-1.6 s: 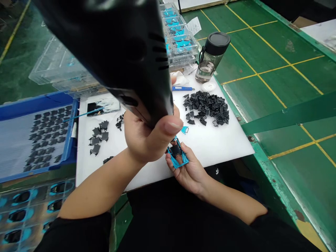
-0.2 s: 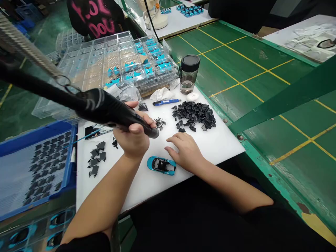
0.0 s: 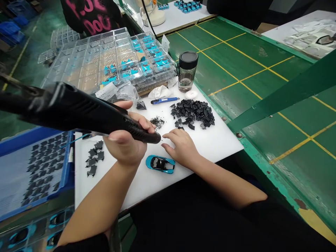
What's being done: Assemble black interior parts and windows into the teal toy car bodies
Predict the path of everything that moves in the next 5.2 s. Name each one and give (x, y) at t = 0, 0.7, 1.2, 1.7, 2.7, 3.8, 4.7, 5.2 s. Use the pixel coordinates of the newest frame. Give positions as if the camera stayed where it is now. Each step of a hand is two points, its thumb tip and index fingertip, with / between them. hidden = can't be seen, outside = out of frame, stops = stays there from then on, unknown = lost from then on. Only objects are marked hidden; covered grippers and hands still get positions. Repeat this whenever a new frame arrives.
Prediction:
black electric screwdriver: (97, 115) (89, 97) (127, 67) (146, 49) stops
teal toy car body: (160, 165) (160, 165) (159, 163) (159, 167) (63, 245) hidden hidden hidden
left hand: (110, 132)/(132, 104) (83, 147)/(135, 105) (130, 99)/(128, 84) (142, 159)/(140, 143) outside/(53, 245) (93, 197)/(88, 197) (147, 178)/(148, 172) (91, 189)/(89, 188)
right hand: (164, 143)/(162, 138) (164, 145)/(166, 148) (161, 170)/(165, 148) (159, 173)/(159, 158) (140, 181)/(143, 157) (143, 177)/(140, 163) (165, 155)/(160, 144) (173, 135)/(159, 145)

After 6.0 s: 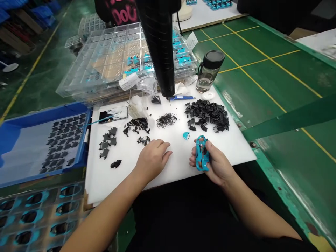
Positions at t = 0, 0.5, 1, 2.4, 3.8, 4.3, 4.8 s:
teal toy car body: (202, 153) (191, 152) (191, 150) (191, 152) (189, 151) (190, 151) (172, 158)
left hand: (168, 149)/(168, 145) (52, 149)/(55, 149) (91, 138)/(89, 134) (73, 140)/(71, 135) (146, 165)/(143, 157) (168, 168)/(172, 162) (165, 177)/(171, 166)
right hand: (203, 140)/(196, 141) (190, 141)/(184, 138) (190, 141)/(186, 137) (190, 142)/(184, 141) (191, 139)/(182, 139) (196, 137)/(185, 137) (178, 145)/(166, 146)

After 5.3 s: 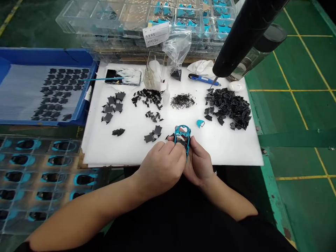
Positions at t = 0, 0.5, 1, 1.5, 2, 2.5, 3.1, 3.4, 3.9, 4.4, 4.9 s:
teal toy car body: (182, 142) (181, 145) (181, 146) (169, 152) stops
black plastic car insert: (181, 143) (180, 145) (182, 148) (175, 152) stops
left hand: (181, 153)/(181, 153) (179, 154)/(181, 154) (171, 152)/(178, 138) (161, 141)/(164, 130) (160, 145)/(162, 133) (163, 147)/(162, 133) (161, 151)/(161, 135) (160, 149)/(162, 134) (158, 150)/(159, 135) (159, 149)/(160, 132) (158, 147)/(158, 132)
right hand: (189, 134)/(178, 130) (188, 135)/(176, 132) (190, 134)/(175, 139) (178, 153)/(169, 148) (171, 159)/(163, 149) (170, 157)/(164, 153) (170, 155)/(163, 155) (167, 158)/(163, 154) (168, 160)/(165, 158) (170, 156)/(166, 155) (170, 158)/(165, 157)

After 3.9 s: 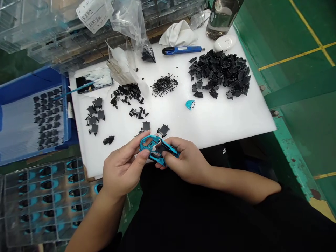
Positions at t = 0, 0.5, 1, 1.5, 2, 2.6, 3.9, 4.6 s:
right hand: (162, 155)/(158, 154) (161, 151)/(156, 151) (161, 154)/(156, 153) (160, 153)/(158, 152) (161, 150)/(162, 143) (160, 150)/(162, 145) (162, 146)/(165, 157) (160, 150)/(164, 155)

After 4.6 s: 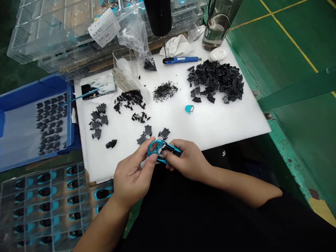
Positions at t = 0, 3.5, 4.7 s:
teal toy car body: (163, 151) (163, 159) (162, 156)
black plastic car insert: (166, 153) (166, 160) (165, 156)
left hand: (154, 155)/(150, 137) (156, 166)/(149, 141) (151, 161)/(152, 138)
right hand: (162, 153)/(166, 157) (171, 158)/(172, 163) (166, 157)/(169, 164)

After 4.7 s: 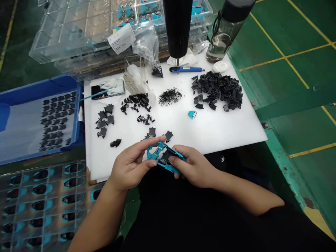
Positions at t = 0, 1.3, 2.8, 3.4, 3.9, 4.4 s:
teal toy car body: (165, 157) (159, 158) (156, 161) (156, 172) (166, 157) (169, 157)
black plastic car insert: (168, 157) (161, 154) (160, 157) (160, 165) (167, 158) (172, 152)
left hand: (155, 160)/(157, 139) (147, 155)/(156, 137) (159, 170)/(144, 140) (159, 186)/(141, 147) (167, 157)/(157, 138) (168, 163)/(157, 138)
right hand: (169, 158)/(172, 165) (176, 161)/(161, 153) (177, 162)/(164, 156) (176, 173)/(164, 163) (178, 153)/(169, 150) (182, 158)/(175, 150)

